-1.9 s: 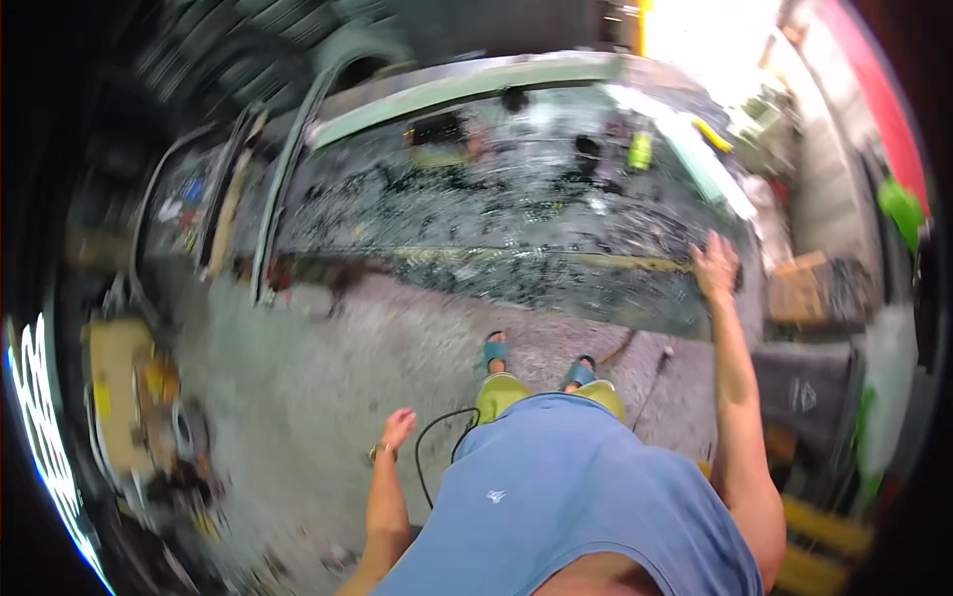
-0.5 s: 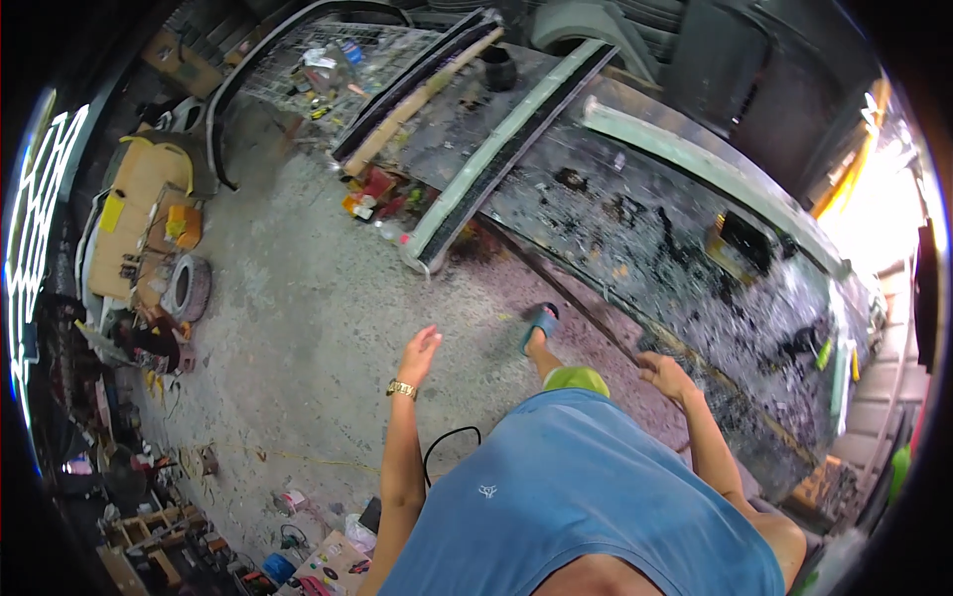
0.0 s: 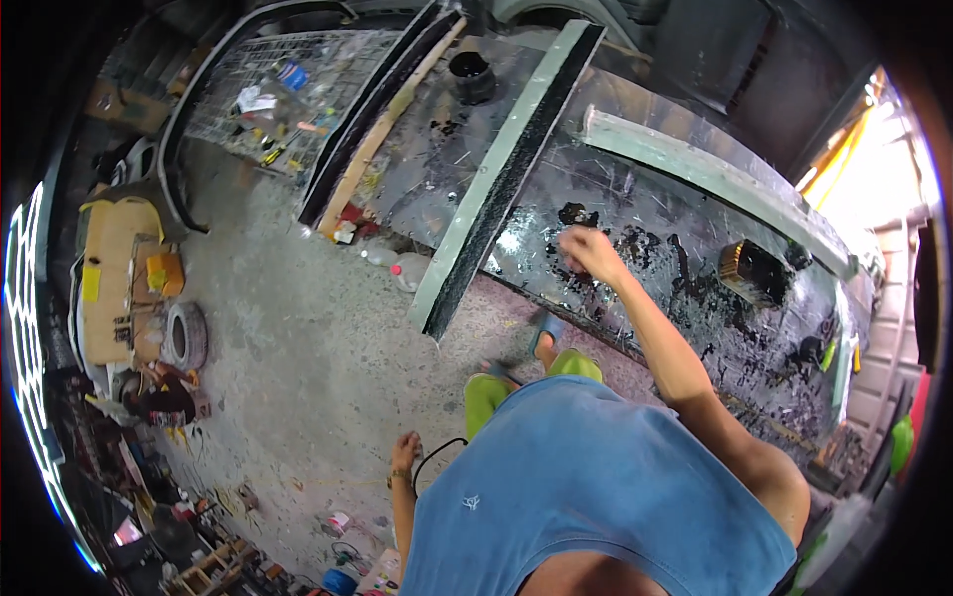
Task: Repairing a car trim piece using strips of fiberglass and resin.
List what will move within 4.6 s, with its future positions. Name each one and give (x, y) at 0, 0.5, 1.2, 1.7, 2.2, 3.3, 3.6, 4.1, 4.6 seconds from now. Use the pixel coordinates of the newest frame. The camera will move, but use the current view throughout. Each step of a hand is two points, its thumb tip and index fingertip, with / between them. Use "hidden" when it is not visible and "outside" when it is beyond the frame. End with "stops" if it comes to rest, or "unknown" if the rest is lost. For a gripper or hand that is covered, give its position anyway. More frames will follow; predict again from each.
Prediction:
long black and pale green trim piece: (514, 164) (513, 181) (548, 202) (687, 362) (684, 462) (761, 316) (755, 311) stops
left hand: (416, 433)/(419, 432) (401, 430)/(405, 431) (359, 385)/(361, 385) (395, 286)/(396, 262) (647, 379)/(672, 365) (716, 277)/(716, 270) (713, 275)/(714, 268) (707, 268)/(715, 263) (707, 270)/(716, 262)
right hand: (564, 243)/(561, 247) (530, 166)/(546, 175) (575, 154)/(588, 161) (693, 389)/(700, 394) (696, 487)/(702, 481) (781, 342)/(784, 341) (777, 339)/(780, 338) (782, 340)/(785, 335) (782, 344)/(786, 333)

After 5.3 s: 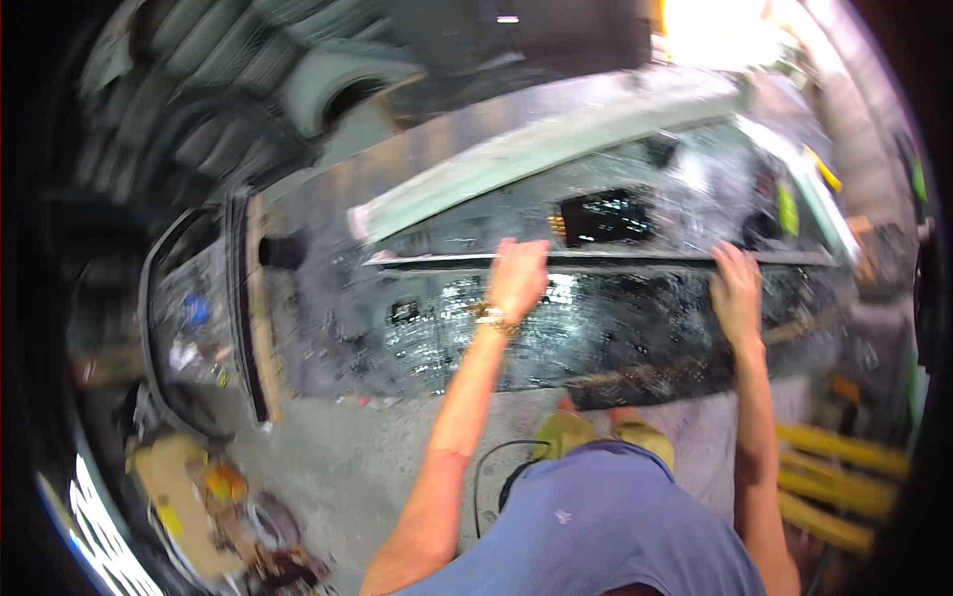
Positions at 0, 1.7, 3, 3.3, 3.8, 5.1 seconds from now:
long black and pale green trim piece: (618, 261) (467, 299) stops
left hand: (538, 260)/(544, 244) (659, 316)/(659, 285) (789, 461)/(788, 462) (739, 537)/(737, 535) (651, 575)/(652, 570) (424, 591)/(429, 588)
right hand: (721, 276)/(718, 247) (702, 350)/(709, 315) (684, 530)/(681, 528) (599, 526)/(596, 518) (579, 461)/(583, 451) (354, 482)/(360, 476)

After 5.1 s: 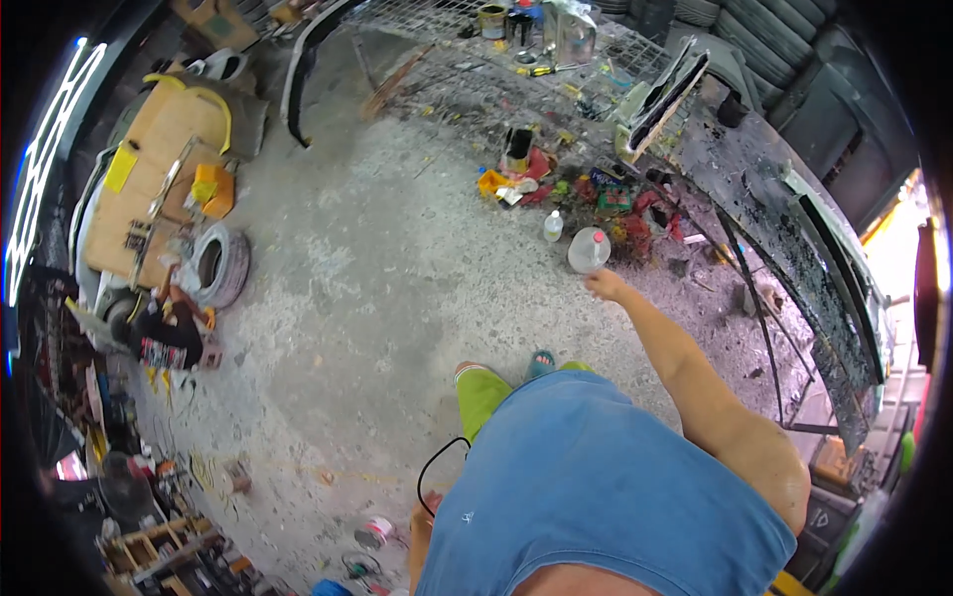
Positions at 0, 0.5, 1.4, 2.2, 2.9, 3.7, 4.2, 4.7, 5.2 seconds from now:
white cleaning rag: (570, 9) (570, 9) outside (506, 7) outside outside (524, 7) (537, 15) outside
left hand: (432, 485)/(439, 484) (309, 278)/(311, 283) (435, 6)/(468, 9) outside/(515, 2) outside outside outside outside outside
right hand: (584, 284)/(585, 286) (528, 127)/(530, 125) (533, 6)/(540, 6) outside outside outside (506, 10)/outside outside outside

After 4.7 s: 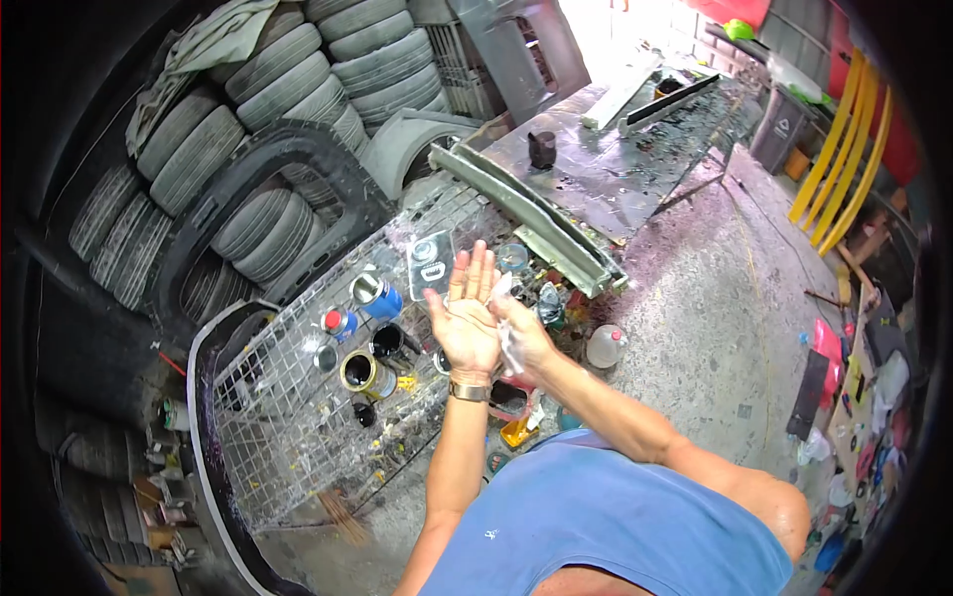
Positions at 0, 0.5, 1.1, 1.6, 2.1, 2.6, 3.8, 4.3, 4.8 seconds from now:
white cleaning rag: (508, 325) (480, 304) (509, 287) (523, 301) (507, 327) (538, 351) (532, 309) (523, 330) (422, 249)
left hand: (422, 290)/(469, 253) (429, 266)/(449, 233) (494, 312)/(521, 296) (497, 293)/(491, 266) (507, 319)/(521, 295) (526, 351)/(524, 311) (536, 294)/(508, 273) (489, 307)/(510, 282) (447, 263)/(410, 238)
right hand: (500, 293)/(479, 282) (477, 353)/(465, 314) (496, 264)/(487, 272) (532, 299)/(506, 285) (576, 240)/(509, 233) (542, 329)/(497, 349) (520, 245)/(494, 243) (516, 221)/(463, 224) (640, 377)/(635, 372)

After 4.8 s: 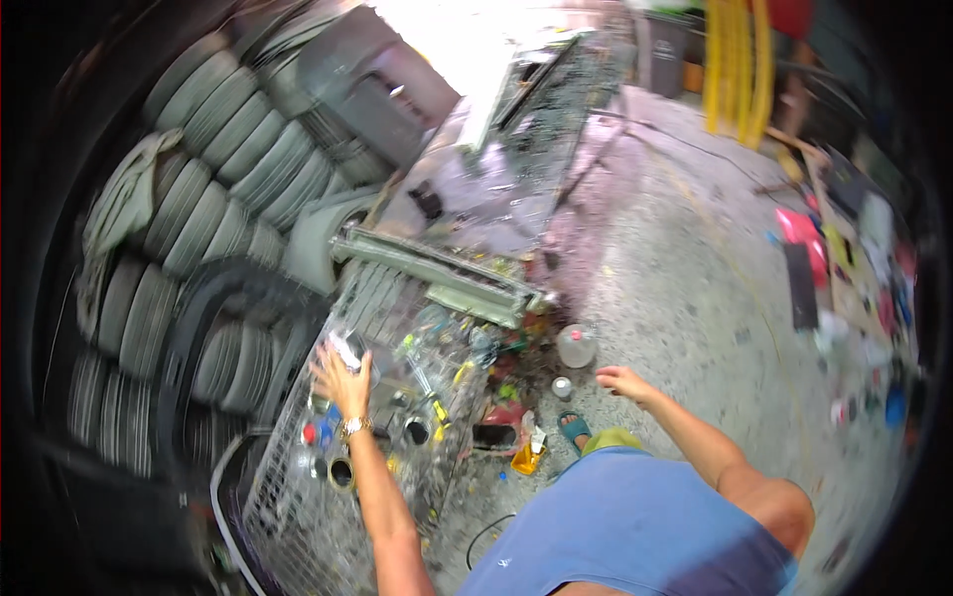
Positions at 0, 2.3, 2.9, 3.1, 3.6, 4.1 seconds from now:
left hand: (369, 356)/(331, 345) (759, 64)/(764, 53) (693, 59)/(693, 60) (683, 42)/(683, 44) (653, 12)/(646, 12) (646, 0)/(643, 4)
right hand: (598, 380)/(595, 375) (765, 127)/(765, 130) (738, 118)/(739, 121) (726, 97)/(727, 100) (681, 15)/(677, 14) outside

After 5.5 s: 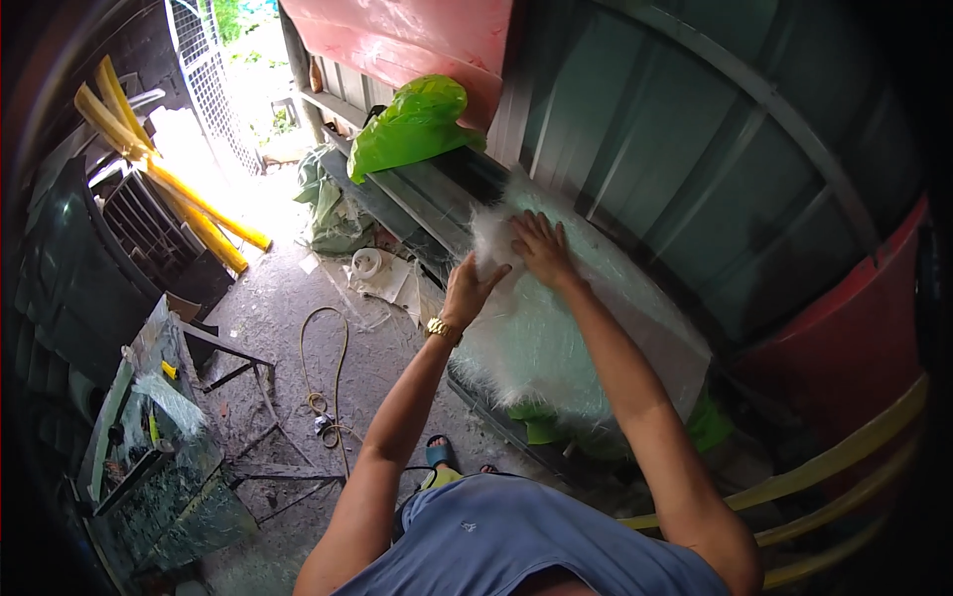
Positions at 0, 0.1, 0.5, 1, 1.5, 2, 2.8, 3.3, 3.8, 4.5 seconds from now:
large white fiberglass mat sheet: (566, 313) (551, 316) (564, 320) (542, 296) (535, 299) (541, 311) (518, 332) stops
small white fiberglass tuft: hidden hidden hidden hidden hidden hidden (338, 397) (317, 555) outside outside
left hand: (504, 267)/(494, 255) (495, 282)/(486, 266) (507, 289)/(499, 303) (494, 276)/(493, 300) (459, 200)/(440, 196) (493, 239)/(482, 244) (333, 410)/(345, 397) (291, 552)/(297, 541) outside outside/(169, 592)
right hand: (516, 242)/(518, 217) (517, 237)/(518, 200) (488, 271)/(491, 261) (527, 166)/(524, 172) (523, 218)/(525, 193) (510, 221)/(504, 201) (360, 391)/(354, 379) (317, 560)/(323, 558) outside outside

